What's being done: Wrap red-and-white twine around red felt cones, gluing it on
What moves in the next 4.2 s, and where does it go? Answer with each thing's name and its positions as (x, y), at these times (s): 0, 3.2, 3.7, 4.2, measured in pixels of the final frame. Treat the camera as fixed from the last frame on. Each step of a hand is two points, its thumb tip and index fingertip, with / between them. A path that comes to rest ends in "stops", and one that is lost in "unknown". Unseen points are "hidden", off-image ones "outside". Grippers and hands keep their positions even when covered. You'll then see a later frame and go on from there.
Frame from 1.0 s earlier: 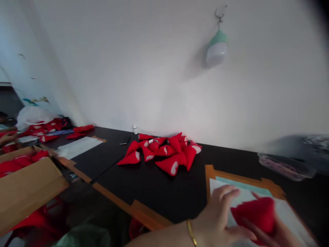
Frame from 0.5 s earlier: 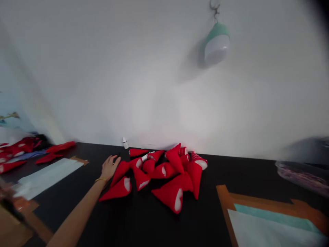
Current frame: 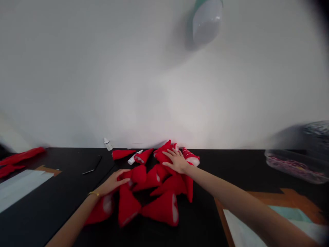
pile of red felt cones: (150, 185) (183, 213) outside outside
left hand: (131, 182)/(133, 173) (154, 155)/(152, 154) (174, 216)/(178, 199) unknown

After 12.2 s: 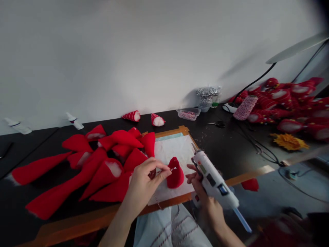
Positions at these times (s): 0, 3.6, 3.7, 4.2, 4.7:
red felt cone: (175, 174) (175, 174) (175, 174) (184, 215) (172, 234)
red-and-white twine: (157, 196) (159, 188) (160, 190) (168, 196) outside
white hot glue gun: (212, 180) (201, 187) (207, 170) (207, 160) (207, 160)
left hand: (171, 173)/(169, 175) (172, 162)/(168, 165) (172, 162)/(168, 165) (176, 164)/(173, 167) (188, 215)/(183, 197)
right hand: (193, 180)/(189, 180) (187, 188)/(188, 189) (194, 172)/(195, 172) (183, 195)/(177, 170) (188, 206)/(179, 178)

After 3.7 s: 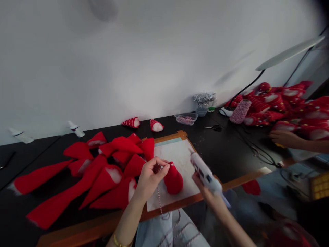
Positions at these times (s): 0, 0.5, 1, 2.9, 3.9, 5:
red felt cone: (173, 180) (182, 217) (170, 236) (156, 172) (163, 164) (164, 172)
red-and-white twine: (159, 193) (166, 199) outside (173, 225) (175, 190) (173, 187)
white hot glue gun: (205, 173) (203, 162) stops
left hand: (170, 165)/(167, 169) (173, 167)/(171, 170) (185, 216)/(181, 199) (136, 165)/(149, 152) (155, 157)/(146, 145) (159, 156)/(165, 154)
right hand: (192, 175)/(194, 176) (181, 197)/(175, 173) (185, 207)/(176, 181) (170, 200)/(170, 205) (171, 188)/(172, 188) (178, 186)/(180, 192)

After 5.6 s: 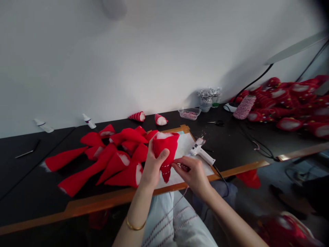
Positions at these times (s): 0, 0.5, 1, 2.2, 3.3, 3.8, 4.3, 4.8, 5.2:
red felt cone: (166, 151) (169, 157) (171, 160) (174, 169) hidden (176, 169) stops
red-and-white twine: (172, 167) (174, 166) (177, 166) (180, 165) (179, 169) (181, 161) (183, 158) (183, 157) (185, 160)
left hand: (167, 147)/(157, 134) (159, 141)/(168, 139) (168, 142)/(170, 141) (164, 143)/(171, 140) unknown
right hand: (171, 165)/(171, 168) (176, 163)/(175, 168) (178, 165)/(181, 172) (182, 163)/(183, 168) (179, 161)/(184, 166) (183, 159)/(185, 164) (186, 158)/(190, 166) (185, 156)/(186, 160) (190, 158)/(193, 163)

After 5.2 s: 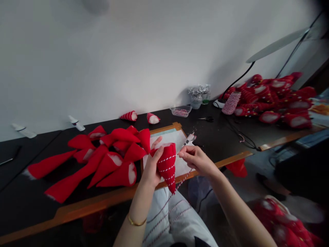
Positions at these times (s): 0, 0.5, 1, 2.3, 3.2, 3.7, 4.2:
red felt cone: (167, 165) (175, 158) (174, 169) (171, 164) (175, 175) (175, 162) (179, 175)
red-and-white twine: (175, 156) (175, 156) (178, 155) (178, 150) (180, 158) (179, 158) (181, 164)
left hand: (163, 146)/(161, 138) (159, 147)/(160, 139) (162, 145)/(169, 141) (164, 150)/(171, 149) (166, 159)/(167, 162) (165, 157)/(168, 154) (179, 160)/(178, 161)
right hand: (179, 153)/(182, 158) (175, 153)/(180, 157) (181, 151)/(181, 153) (185, 150)/(181, 145) (188, 157)/(186, 151) (182, 157)/(181, 159) (181, 159)/(178, 160)

